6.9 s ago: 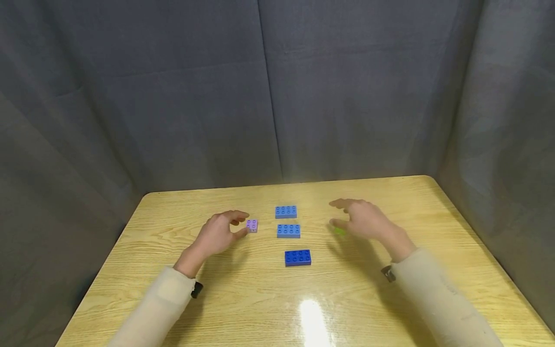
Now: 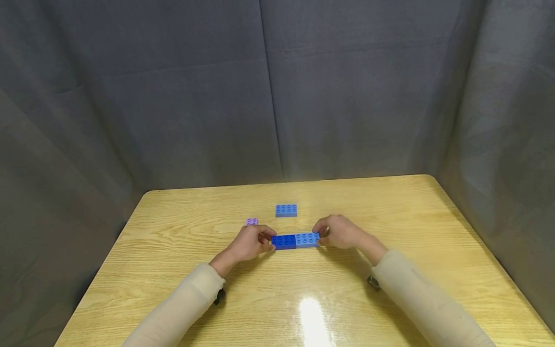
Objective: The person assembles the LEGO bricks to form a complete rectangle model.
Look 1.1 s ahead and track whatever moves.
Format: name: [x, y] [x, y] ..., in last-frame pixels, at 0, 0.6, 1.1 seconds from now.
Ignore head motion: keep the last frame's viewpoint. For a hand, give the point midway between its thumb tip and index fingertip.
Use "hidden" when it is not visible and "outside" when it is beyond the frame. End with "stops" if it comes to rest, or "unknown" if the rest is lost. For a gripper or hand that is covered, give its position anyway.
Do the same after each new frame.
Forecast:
right hand: [315, 235] [312, 226] [307, 213]

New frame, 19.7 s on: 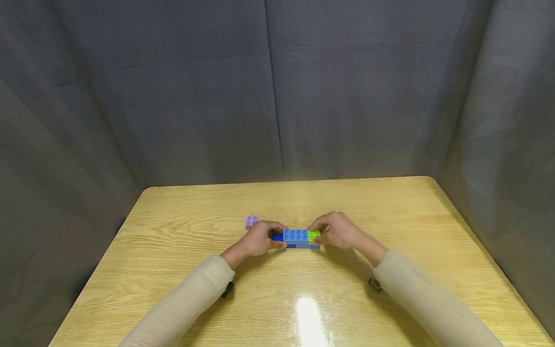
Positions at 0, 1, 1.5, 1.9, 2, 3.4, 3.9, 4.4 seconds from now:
purple 2x2 brick: [251, 222] [251, 222] [251, 222] [251, 222] [251, 222] [253, 224] [255, 225] [264, 228]
left hand: [289, 235] [287, 234] [277, 225] [268, 217] [265, 215] [258, 221] [261, 221] [269, 225]

